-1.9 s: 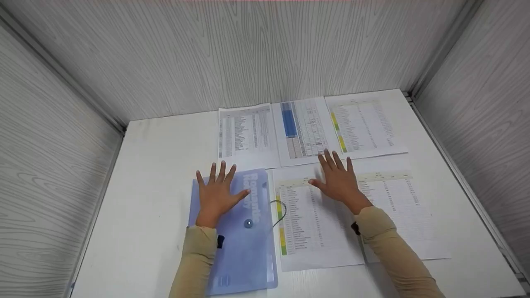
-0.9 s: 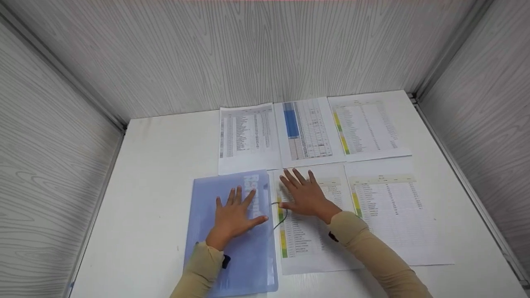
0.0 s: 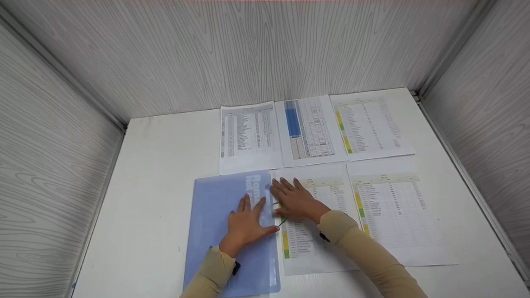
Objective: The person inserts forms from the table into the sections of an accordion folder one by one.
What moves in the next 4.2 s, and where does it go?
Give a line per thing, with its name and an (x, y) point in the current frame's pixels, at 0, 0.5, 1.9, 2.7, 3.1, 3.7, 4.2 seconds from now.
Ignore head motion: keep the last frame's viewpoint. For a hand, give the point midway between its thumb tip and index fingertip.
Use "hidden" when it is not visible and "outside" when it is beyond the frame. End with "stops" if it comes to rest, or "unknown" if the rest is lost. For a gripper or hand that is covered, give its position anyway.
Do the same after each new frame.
left hand: (268, 208) (267, 209) (258, 208) (239, 208) (222, 203) (215, 211) (201, 208)

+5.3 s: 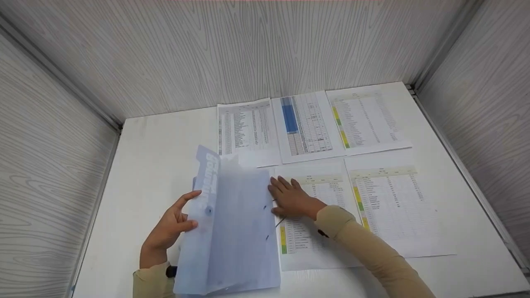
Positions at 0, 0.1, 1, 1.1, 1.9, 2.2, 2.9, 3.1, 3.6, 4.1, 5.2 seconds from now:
printed form with yellow-green stripe: (319, 214) (319, 214) (319, 214) (319, 214) (319, 214) (319, 214) (319, 214) (319, 213) (320, 210) (318, 206) (317, 198)
left hand: (197, 206) (197, 205) (195, 207) (195, 207) (201, 206) (201, 205) (203, 206) (203, 206) (203, 206) (207, 205) (213, 204)
right hand: (266, 194) (267, 193) (319, 174) (323, 173) (330, 176) (331, 176) (331, 175) (332, 174) (332, 174) (336, 165) (338, 149)

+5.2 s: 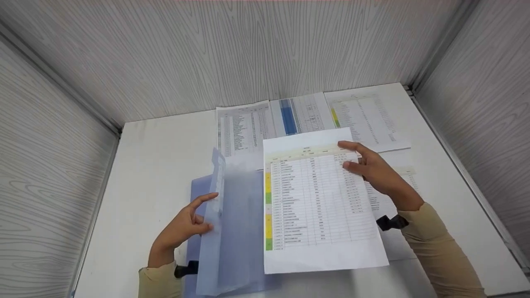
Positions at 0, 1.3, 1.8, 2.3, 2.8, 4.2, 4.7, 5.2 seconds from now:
translucent blue accordion folder: (229, 230) (219, 231) (216, 230) (217, 231) (218, 232) (224, 232) stops
printed form with yellow-green stripe: (317, 199) (269, 217) (259, 213) (250, 217) (249, 220) (239, 227) stops
right hand: (337, 150) (287, 164) (280, 162) (263, 168) (260, 188) (237, 197) (240, 201) (236, 201)

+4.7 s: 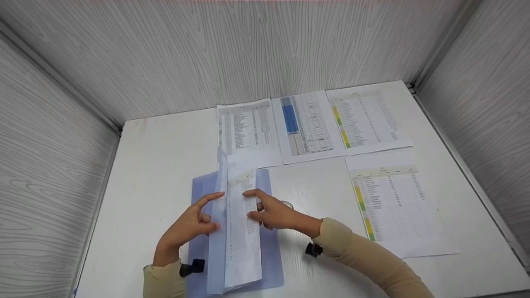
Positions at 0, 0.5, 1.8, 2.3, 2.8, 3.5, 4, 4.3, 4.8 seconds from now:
right hand: (242, 200) (237, 200) (235, 210) (266, 195) (316, 182) (367, 177) (392, 180) (403, 179) (410, 180)

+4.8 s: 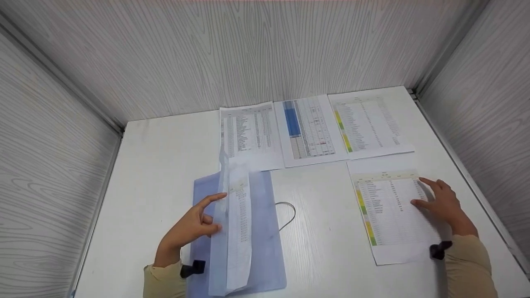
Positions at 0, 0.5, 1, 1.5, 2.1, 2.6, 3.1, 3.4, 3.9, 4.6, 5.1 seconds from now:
right hand: (412, 185) (410, 185) (409, 186) (411, 187) (413, 189) (413, 189) (416, 199) (414, 204) (415, 201) stops

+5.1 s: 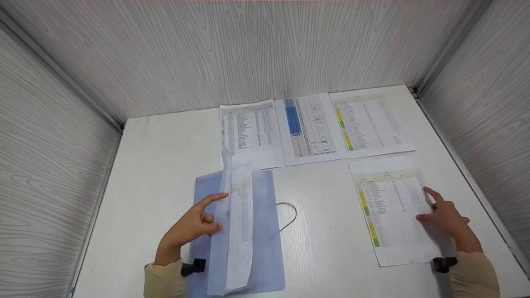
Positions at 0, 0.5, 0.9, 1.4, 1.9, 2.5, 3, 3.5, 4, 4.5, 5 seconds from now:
printed form with yellow-green stripe: (399, 205) (397, 208) (398, 208) (398, 210) (394, 204) (397, 200) (385, 189) (361, 181) (331, 196) (323, 201) (317, 202)
right hand: (418, 199) (417, 198) (418, 197) (416, 198) (409, 196) (414, 190) (407, 181) (382, 173) (351, 174) (340, 174) (328, 175)

